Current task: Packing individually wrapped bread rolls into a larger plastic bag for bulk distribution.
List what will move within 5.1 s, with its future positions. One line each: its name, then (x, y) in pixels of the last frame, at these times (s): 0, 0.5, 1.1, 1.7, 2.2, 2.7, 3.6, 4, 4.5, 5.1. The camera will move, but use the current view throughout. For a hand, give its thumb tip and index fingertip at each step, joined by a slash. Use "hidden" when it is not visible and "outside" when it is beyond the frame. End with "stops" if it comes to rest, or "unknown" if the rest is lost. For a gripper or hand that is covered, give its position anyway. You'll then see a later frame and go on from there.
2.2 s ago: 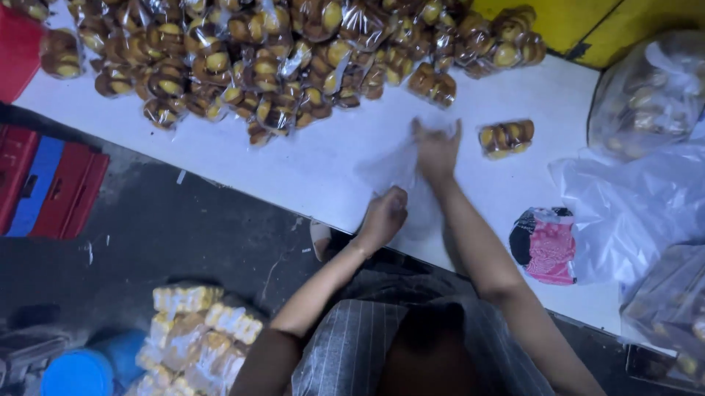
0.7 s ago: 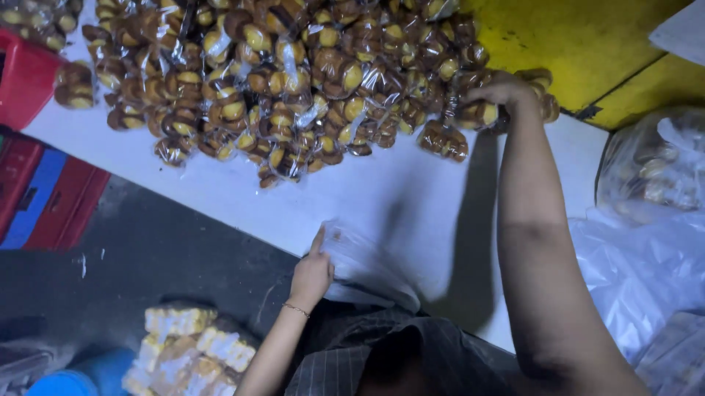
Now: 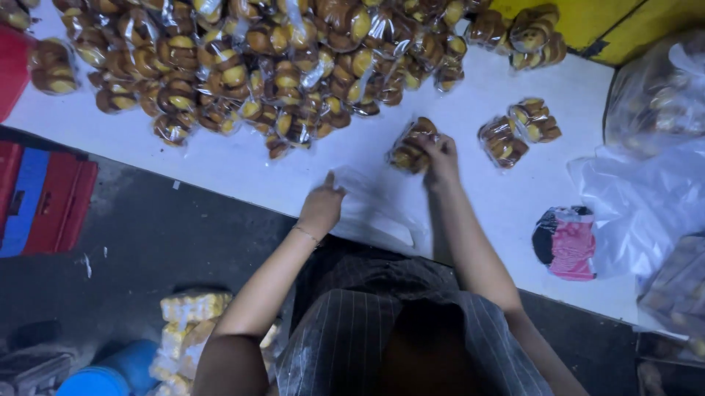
translucent plastic bag: (374, 215) (369, 207) (379, 167) (397, 207) (390, 211) (338, 166) (436, 188) (437, 208) (454, 199) (392, 201)
wrapped bread roll pack: (534, 120) (534, 120) (534, 120) (534, 120) (548, 143) hidden hidden hidden hidden hidden
wrapped bread roll pack: (413, 145) (396, 165) hidden hidden hidden hidden hidden hidden hidden hidden
wrapped bread roll pack: (502, 142) (502, 142) (502, 142) (523, 123) hidden hidden hidden hidden hidden hidden
wrapped bread roll pack: hidden hidden (392, 124) (392, 124) (392, 124) (392, 124) (418, 182) (429, 208) (425, 187) hidden
left hand: (335, 203)/(344, 194) (360, 167)/(358, 165) (399, 211)/(395, 204) (363, 215)/(377, 215) (350, 206)/(371, 216) (351, 196)/(380, 193) (469, 194)/(502, 182) (408, 164)/(435, 152) (406, 161)/(430, 151) (352, 172)/(356, 162)
right hand: (424, 134)/(437, 133) (406, 164)/(417, 154) (374, 235)/(377, 216) (515, 143)/(539, 108) (532, 148)/(572, 125) (337, 228)/(331, 209) (443, 215)/(462, 201) (407, 196)/(411, 190) (416, 210)/(410, 203) (497, 30)/outside

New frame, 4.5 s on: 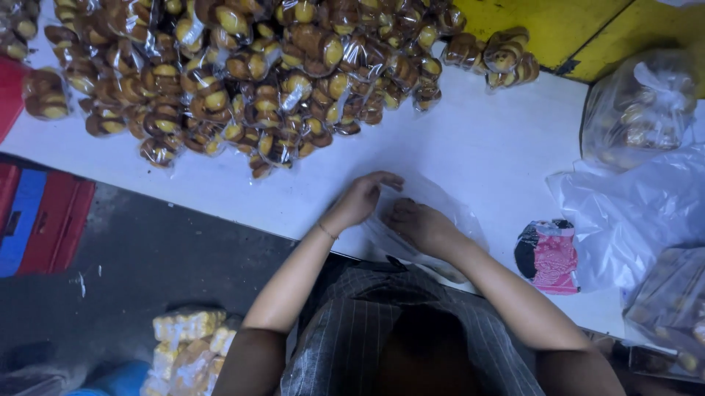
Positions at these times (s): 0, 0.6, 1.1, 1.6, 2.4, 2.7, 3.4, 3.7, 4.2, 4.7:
translucent plastic bag: (427, 225) (372, 226) (371, 217) (376, 219) (361, 198) (370, 232) (388, 221) (363, 235) (346, 222) (366, 234)
wrapped bread roll packs: (483, 51) (474, 48) (460, 51) (450, 154) (361, 182) hidden hidden hidden hidden hidden
wrapped bread roll pack: (514, 72) (514, 72) (514, 72) (514, 72) (514, 72) (514, 72) (346, 225) hidden hidden hidden
wrapped bread roll pack: hidden hidden hidden (408, 111) (408, 111) (408, 111) (415, 101) (433, 175) hidden hidden
left hand: (380, 190)/(402, 181) (332, 199)/(337, 189) (326, 198)/(337, 180) (326, 194)/(337, 179) (344, 139)/(360, 136) (374, 170)/(391, 154) (348, 188)/(353, 160) (336, 185)/(346, 156) (367, 226)/(388, 185) (361, 179)/(368, 137)
right hand: (392, 236)/(387, 229) (467, 62)/(494, 33) (470, 57)/(479, 47) (449, 181)/(466, 131) (372, 201)/(383, 174) (416, 219)/(399, 207) (414, 98)/(415, 97) (425, 186)/(450, 153) (357, 256)/(364, 246) (397, 86)/(418, 67)

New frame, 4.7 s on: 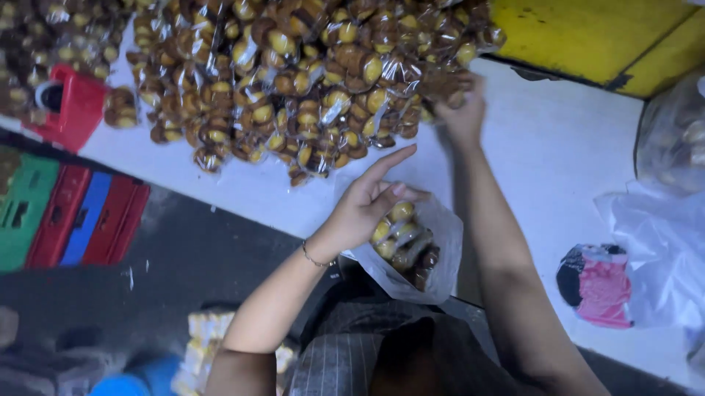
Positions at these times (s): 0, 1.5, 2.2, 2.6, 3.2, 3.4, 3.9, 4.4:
translucent plastic bag: (405, 242) (462, 221) (442, 219) (455, 231) (445, 231) (442, 238) (442, 226) (460, 244)
left hand: (404, 188)/(413, 148) (429, 196)/(438, 212) (419, 200)/(407, 205) (427, 200)/(440, 199) (454, 194)/(457, 198) (455, 220)/(452, 220) (430, 193)/(432, 192) (468, 241)/(479, 243)
right hand: (440, 101)/(462, 82) (456, 271)/(476, 261) (501, 195)/(484, 206) (523, 206)/(496, 218) (468, 214)/(465, 212) (460, 195)/(453, 199) (463, 253)/(457, 260) (488, 240)/(480, 249)

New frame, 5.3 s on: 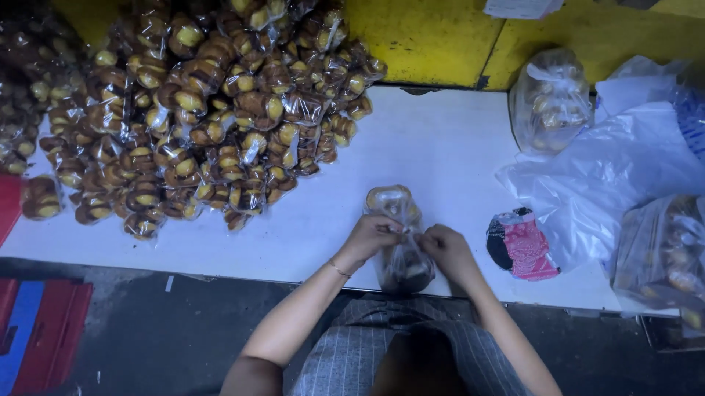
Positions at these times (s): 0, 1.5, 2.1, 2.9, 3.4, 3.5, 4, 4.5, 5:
translucent plastic bag: (399, 240) (499, 112) stops
translucent plastic bag: hidden hidden (552, 212) (334, 229) (356, 211) (351, 218) (359, 236) (399, 262) (395, 259)
stack of empty plastic bags: (600, 176) (605, 178) (609, 169) (600, 180) (572, 190) stops
left hand: (406, 237)/(405, 228) (523, 183)/(513, 177) (539, 208)/(530, 197) (268, 243)/(264, 247) (301, 225)/(293, 232) (319, 242)/(310, 251) (319, 248)/(327, 219) (348, 272)/(350, 248) (344, 275)/(339, 250)
right hand: (422, 239)/(417, 236) (539, 230)/(537, 225) (551, 211)/(559, 203) (494, 175)/(512, 164) (307, 227)/(322, 189) (328, 214)/(339, 182) (392, 264)/(377, 242) (441, 266)/(434, 238) (445, 246)/(430, 223)

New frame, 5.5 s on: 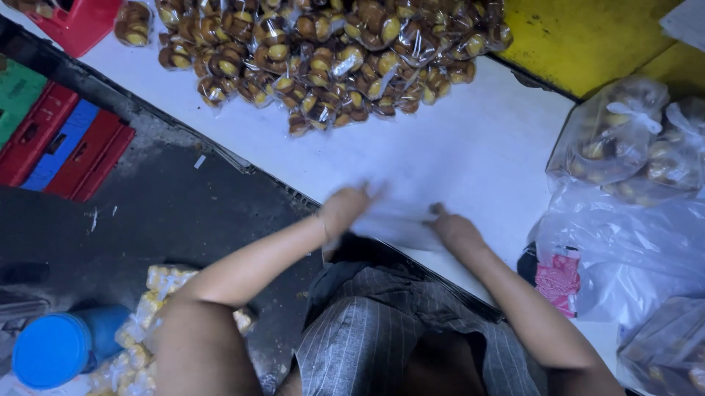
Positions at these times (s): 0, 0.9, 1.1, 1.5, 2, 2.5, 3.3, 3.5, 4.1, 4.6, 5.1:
translucent plastic bag: (397, 220) (356, 191) (348, 190) (364, 192) (362, 174) (324, 230) (172, 154) (172, 142) (225, 128) (255, 170) (293, 181)
wrapped bread roll pack: hidden (372, 1) (403, 62) (413, 152) (368, 182) (330, 223) (189, 163) (176, 147) hidden hidden hidden
wrapped bread roll pack: hidden hidden hidden hidden hidden hidden (342, 150) (342, 150) (367, 147) (256, 164) hidden
wrapped bread roll pack: hidden hidden hidden hidden hidden hidden (359, 39) (365, 90) (389, 120) hidden hidden
left hand: (349, 204)/(372, 194) (316, 183)/(322, 175) (314, 178)/(313, 174) (340, 170)/(341, 168) (337, 145)/(345, 138) (300, 205)/(306, 209) (161, 153)/(165, 162) (159, 138)/(175, 143) (221, 112)/(251, 107) (221, 138)/(251, 134) (294, 155)/(321, 151)
right hand: (443, 239)/(430, 224) (384, 20)/(384, 10) (410, 52)/(409, 57) (406, 165)/(429, 128) (374, 203)/(357, 192) (335, 249)/(331, 245) (353, 66)/(341, 45) (352, 106)/(354, 78) (385, 118)/(374, 112) (267, 172)/(250, 163) (412, 154)/(413, 138)

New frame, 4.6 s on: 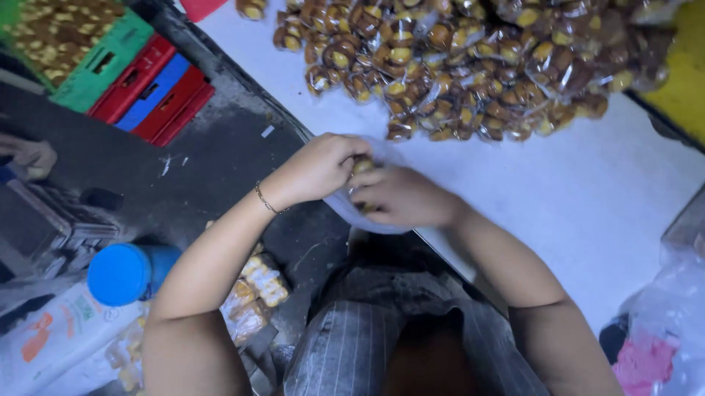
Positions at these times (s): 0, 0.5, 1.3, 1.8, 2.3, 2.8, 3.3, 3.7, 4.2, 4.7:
translucent plastic bag: (369, 192) (416, 222) (454, 248) (447, 215) (448, 214) (452, 219) (477, 249) (450, 228) (330, 160) (299, 114)
wrapped bread roll pack: hidden (517, 194) (442, 209) hidden hidden hidden hidden hidden hidden hidden
wrapped bread roll pack: hidden hidden (449, 126) (449, 126) (449, 126) (449, 153) (477, 280) hidden hidden hidden
wrapped bread roll packs: hidden hidden hidden hidden hidden hidden hidden (561, 212) (333, 163) (300, 118)
wrapped bread roll pack: hidden hidden hidden (403, 125) (403, 125) (403, 125) (403, 125) (403, 125) (403, 125) (418, 118)
left hand: (353, 161)/(379, 160) (426, 198)/(452, 196) (444, 193)/(463, 190) (430, 175)/(445, 173) (421, 183)/(438, 176) (443, 187)/(462, 180) (488, 181)/(508, 184) (456, 158)/(474, 129) (315, 102)/(327, 60) (274, 75)/(281, 46)
right hand: (374, 193)/(359, 180) (524, 203)/(532, 188) (441, 219)/(435, 217) (430, 157)/(429, 154) (465, 100)/(460, 88) (448, 174)/(460, 139) (478, 278)/(465, 259) (466, 255)/(479, 204) (388, 167)/(370, 155) (430, 108)/(434, 115)

